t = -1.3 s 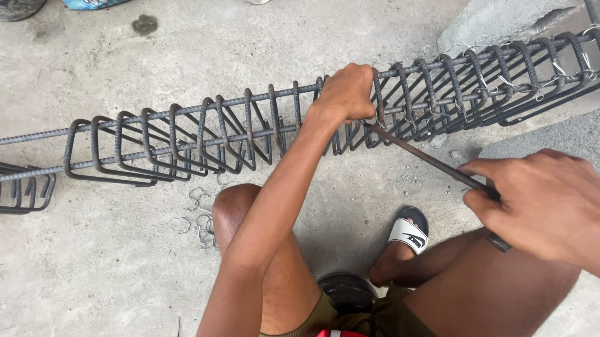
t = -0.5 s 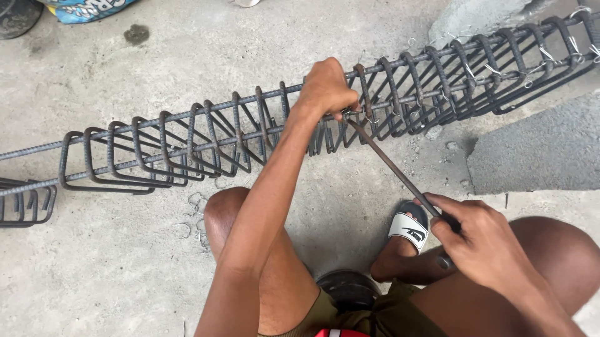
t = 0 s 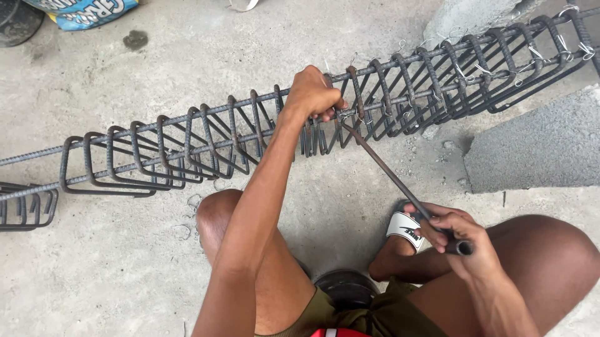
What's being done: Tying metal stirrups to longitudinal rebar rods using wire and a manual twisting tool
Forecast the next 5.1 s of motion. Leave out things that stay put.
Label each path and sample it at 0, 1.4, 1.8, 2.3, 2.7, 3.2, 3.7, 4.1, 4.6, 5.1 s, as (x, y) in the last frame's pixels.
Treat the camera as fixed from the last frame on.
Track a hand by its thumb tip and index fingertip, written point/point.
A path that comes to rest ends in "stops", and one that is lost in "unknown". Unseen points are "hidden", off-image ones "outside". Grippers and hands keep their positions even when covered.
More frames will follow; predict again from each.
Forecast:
hooked metal twisting tool: (398, 183) (399, 184) (406, 175) (386, 181) (387, 183) (430, 138) (421, 139) (412, 141) (389, 143) (359, 122)
left hand: (343, 103)/(334, 106) (349, 113)/(339, 112) (352, 110)/(339, 113) (339, 104)/(336, 114) (336, 100)/(332, 97) (329, 105)/(328, 96) (339, 132)/(341, 97) (347, 128)/(337, 114) (344, 136)/(338, 111) (337, 122)/(334, 114)
right hand: (437, 220)/(409, 207) (432, 222)/(443, 216) (443, 209)/(456, 206) (412, 219)/(414, 228) (412, 219)/(406, 227) (466, 169)/(471, 168) (447, 174)/(453, 173) (442, 179)/(446, 182) (396, 184)/(390, 197) (360, 160)/(359, 165)

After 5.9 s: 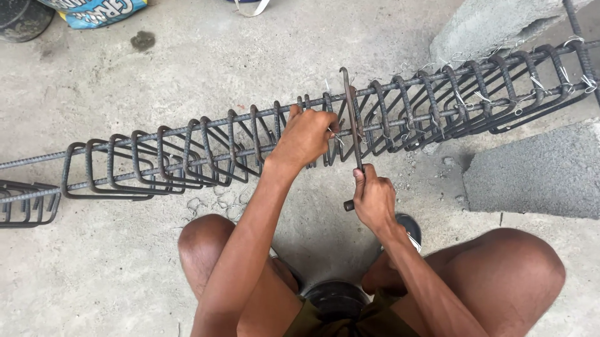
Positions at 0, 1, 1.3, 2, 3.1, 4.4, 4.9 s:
hooked metal twisting tool: (355, 138) (367, 135) (376, 131) (365, 132) (385, 154) (375, 158) (363, 152)
left hand: (331, 137)/(331, 136) (327, 136)/(329, 130) (324, 135)/(327, 129) (325, 135)/(330, 124) (335, 145)/(329, 122) (344, 142)/(327, 126) (331, 144)/(322, 118)
right hand: (354, 172)/(357, 175) (365, 169)/(356, 178) (383, 165)/(364, 157) (369, 148)/(353, 143) (392, 189)/(376, 179) (383, 193)/(367, 184) (371, 186)/(355, 177)

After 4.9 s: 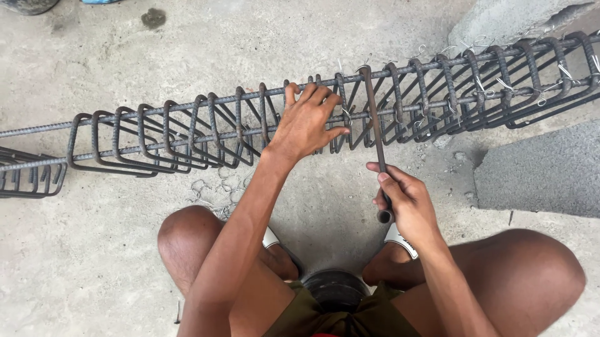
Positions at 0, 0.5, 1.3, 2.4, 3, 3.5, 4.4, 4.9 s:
hooked metal twisting tool: (378, 142) (363, 126) (367, 123) (364, 125) stops
left hand: (344, 133)/(336, 105) (334, 125)/(331, 110) (335, 119)/(334, 106) (350, 134)/(340, 102) (352, 132)/(334, 105) stops
right hand: (384, 179)/(367, 168) (370, 158)/(358, 153) (373, 154)/(360, 148) (368, 158)/(355, 152) stops

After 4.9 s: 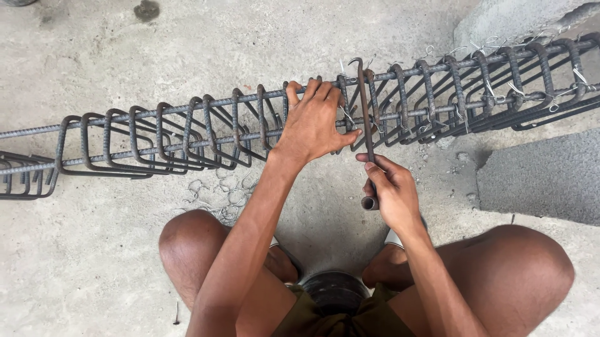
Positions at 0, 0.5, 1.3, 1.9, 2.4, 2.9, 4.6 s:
hooked metal twisting tool: (367, 131) (363, 133) (375, 127) (373, 148) (368, 185) (383, 172) hidden
left hand: (358, 134)/(338, 108) (335, 118)/(333, 106) (183, 68)/(174, 59) (241, 214)/(236, 211) (245, 212)/(238, 202) (241, 209)/(242, 211) (323, 126)/(330, 123)
right hand: (371, 167)/(359, 160) (365, 168)/(353, 163) (374, 168)/(364, 154) (374, 186)/(364, 177) (377, 237)/(366, 220) (389, 218)/(378, 204) unknown

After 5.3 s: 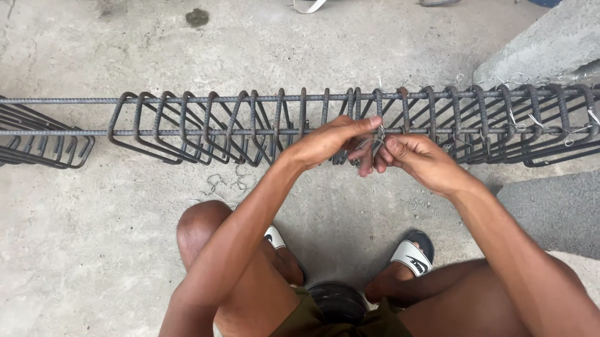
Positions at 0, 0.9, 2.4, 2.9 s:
thin tie wire loop: (379, 140) (385, 161) (390, 151) (385, 152)
left hand: (381, 126)/(366, 160) (382, 155)/(357, 173) (377, 141)/(360, 160) (375, 147)/(355, 163)
right hand: (390, 138)/(390, 162) (386, 161)/(407, 188) (402, 148)/(403, 175) (392, 150)/(404, 171)

